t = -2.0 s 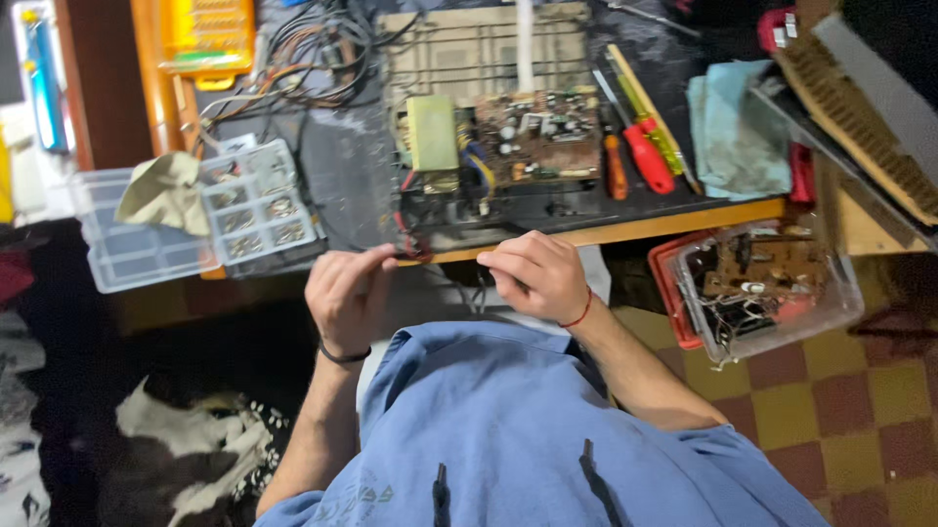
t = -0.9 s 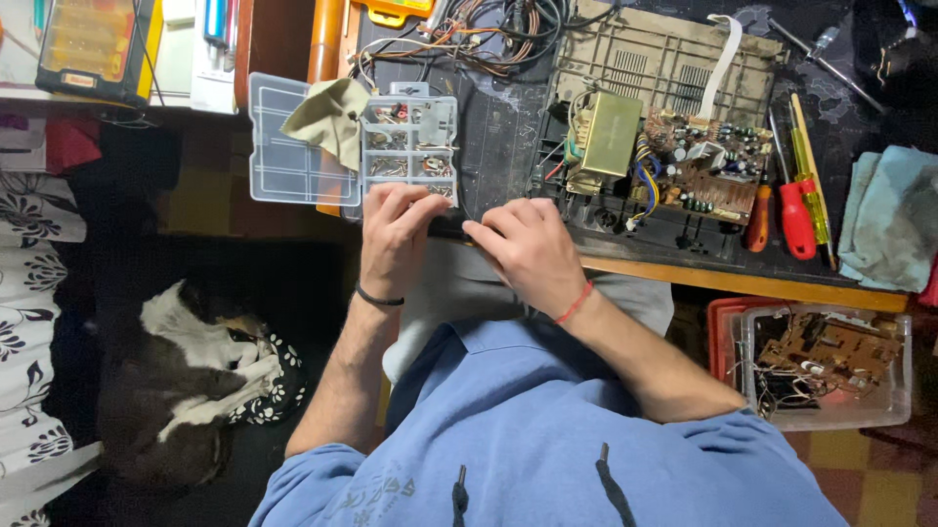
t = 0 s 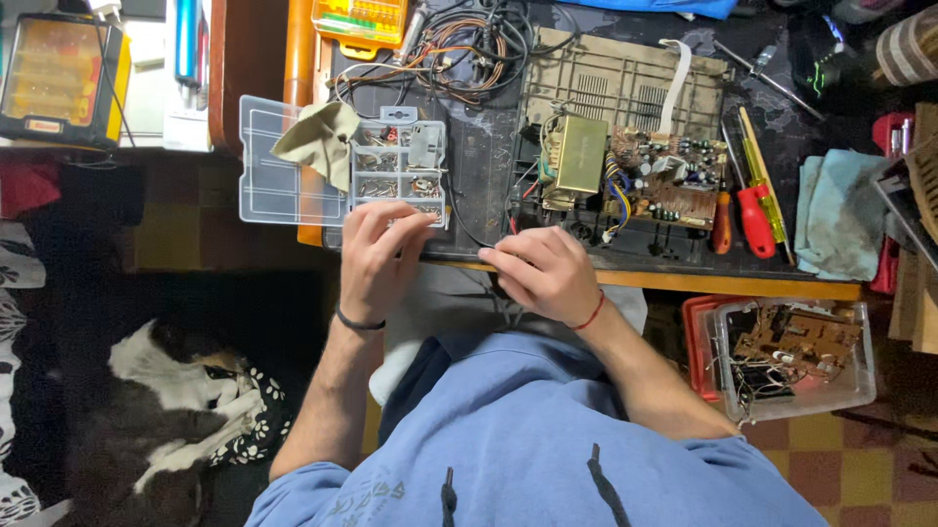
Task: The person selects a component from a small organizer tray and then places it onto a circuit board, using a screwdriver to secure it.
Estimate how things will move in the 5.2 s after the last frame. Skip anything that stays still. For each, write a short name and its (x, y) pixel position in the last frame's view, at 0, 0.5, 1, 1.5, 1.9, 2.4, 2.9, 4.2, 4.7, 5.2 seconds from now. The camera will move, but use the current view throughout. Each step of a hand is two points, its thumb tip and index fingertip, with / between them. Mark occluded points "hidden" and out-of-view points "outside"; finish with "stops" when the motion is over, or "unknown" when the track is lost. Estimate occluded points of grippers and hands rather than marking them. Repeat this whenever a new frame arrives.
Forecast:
small metal screw: hidden hidden hidden hidden hidden hidden hidden hidden (482, 236) (544, 246)
left hand: (429, 227)/(435, 219) (378, 224)/(386, 208) (391, 196)/(400, 201) (402, 187)/(402, 196) (392, 187)/(399, 194) (412, 196)/(410, 206) (407, 215)/(399, 218) (418, 197)/(407, 194) (477, 231)/(471, 229) (535, 245)/(547, 234)
right hand: (499, 267)/(486, 252) (498, 263)/(491, 249) (472, 248)/(470, 227) (473, 245)/(471, 229) (475, 245)/(474, 230) (476, 244)/(476, 231) (477, 244)/(476, 232) (478, 241)/(477, 231) (489, 240)/(489, 227) (542, 244)/(541, 245)

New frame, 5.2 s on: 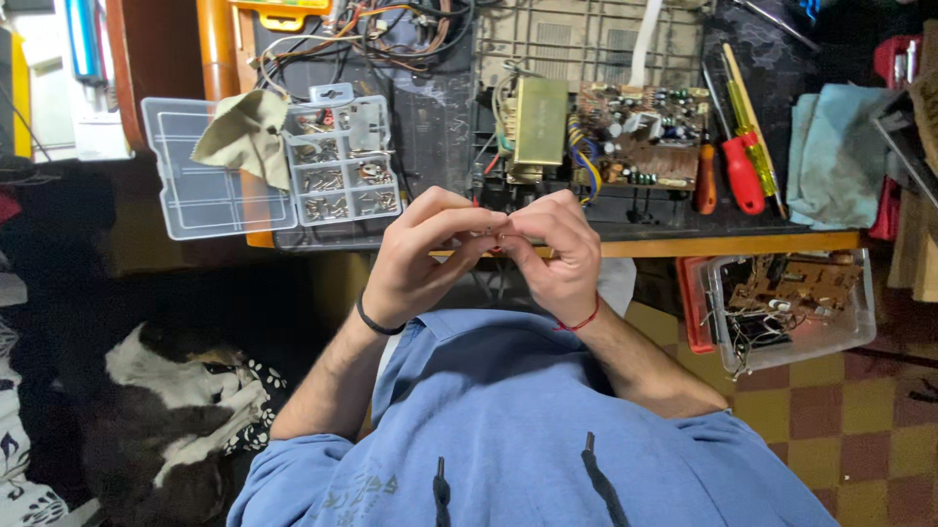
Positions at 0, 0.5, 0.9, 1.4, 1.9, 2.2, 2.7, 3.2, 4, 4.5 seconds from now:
brown circuit board: (640, 136) (640, 136) (640, 136) (640, 136) (640, 136) (640, 136) (651, 133) (665, 103) stops
small metal screw: (501, 234) (564, 248) (612, 248) (618, 231) (681, 210) (710, 202) (712, 195) (724, 156) (689, 168) (685, 171)
left hand: (490, 234)/(501, 222) (560, 251)/(567, 249) (607, 250)/(621, 246) (611, 233)/(616, 233) (620, 204)/(634, 172) (652, 178)/(663, 165) (590, 170)/(631, 143) (616, 159)/(634, 146) (648, 239)/(668, 227) (642, 237)/(663, 229)
right hand: (499, 231)/(500, 231) (555, 247)/(561, 244) (611, 249)/(615, 249) (619, 229)/(622, 227) (685, 203)/(682, 206) (717, 200)/(720, 200) (717, 196)/(723, 196) (733, 158)/(732, 158) (697, 161)/(699, 162) (705, 160)/(698, 167)

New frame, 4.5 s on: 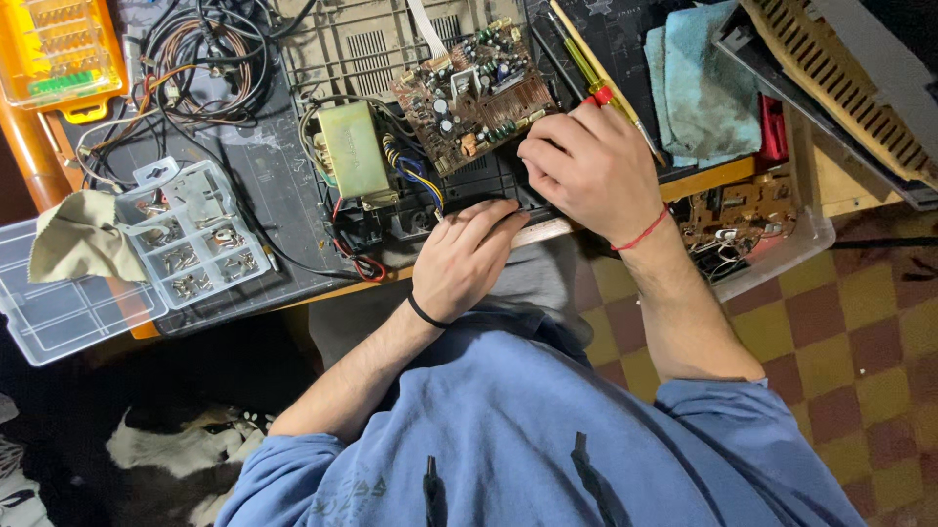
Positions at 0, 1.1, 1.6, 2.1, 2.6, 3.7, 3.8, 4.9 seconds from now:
small metal screw: (520, 158) (523, 157) (523, 156) hidden hidden hidden hidden (531, 199)
left hand: (509, 231)/(525, 219) (507, 232)/(523, 219) (506, 232)/(524, 221) (507, 232)/(524, 221) (505, 235)/(524, 223) (508, 233)/(524, 220) (507, 234)/(525, 220) (521, 192)/(526, 191)
right hand: (536, 142)/(531, 151) (532, 144)/(524, 146) (531, 147)/(526, 148) (530, 149)/(533, 156) (535, 157)/(533, 151) (522, 153)/(544, 158) (520, 153)/(542, 157) (531, 191)/(535, 192)

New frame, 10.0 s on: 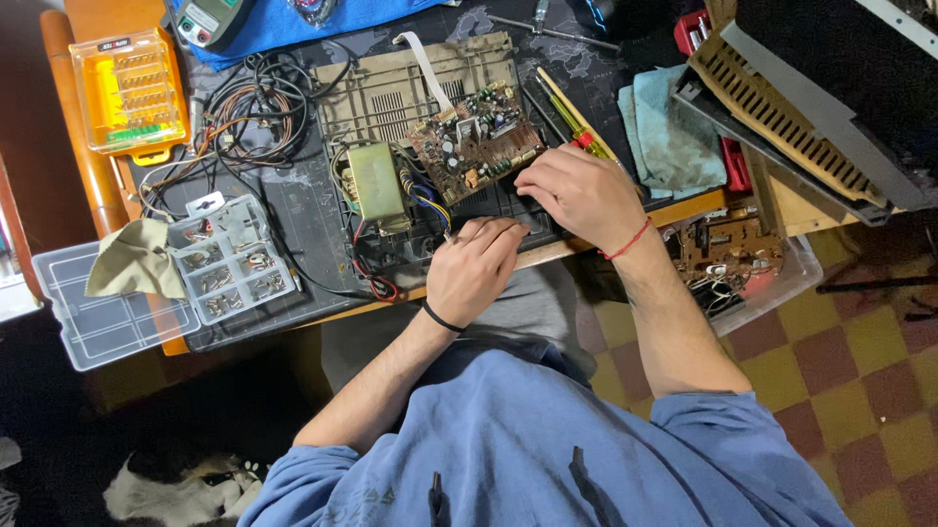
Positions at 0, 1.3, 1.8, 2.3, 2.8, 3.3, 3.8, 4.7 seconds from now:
small metal screw: (517, 190) (478, 260) (357, 292) (257, 312) hidden hidden hidden hidden
left hand: (515, 237)/(523, 231) (478, 271)/(473, 259) (352, 293)/(346, 290) (256, 317)/(252, 312) (243, 299)/(238, 293) (225, 301)/(223, 287) (258, 288)/(255, 280) (261, 289)/(261, 279)
right hand: (522, 185)/(521, 183) (474, 259)/(479, 245) (358, 295)/(362, 282) (315, 308)/(307, 295) (320, 311)/(315, 302) (323, 306)/(318, 300) (325, 304)/(323, 297) (327, 302)/(325, 296)

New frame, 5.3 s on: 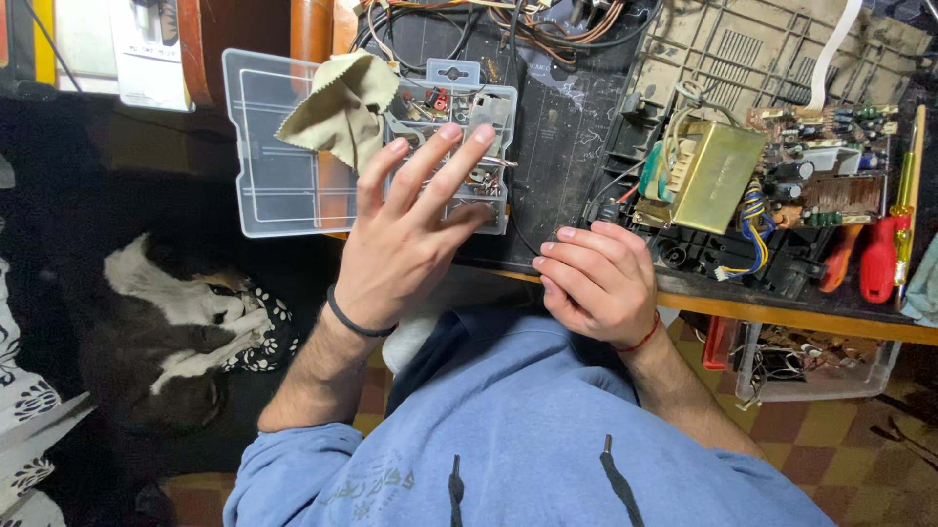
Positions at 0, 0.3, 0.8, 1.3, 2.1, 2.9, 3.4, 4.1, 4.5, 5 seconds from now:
left hand: (494, 205)/(477, 220) (449, 205)/(456, 211) (401, 229)/(420, 213) (448, 250)/(455, 228) (450, 205)/(455, 208) (461, 193)/(456, 202) (468, 205)/(458, 222) (418, 198)/(434, 194) (452, 215)/(438, 213) (478, 216)/(456, 229)

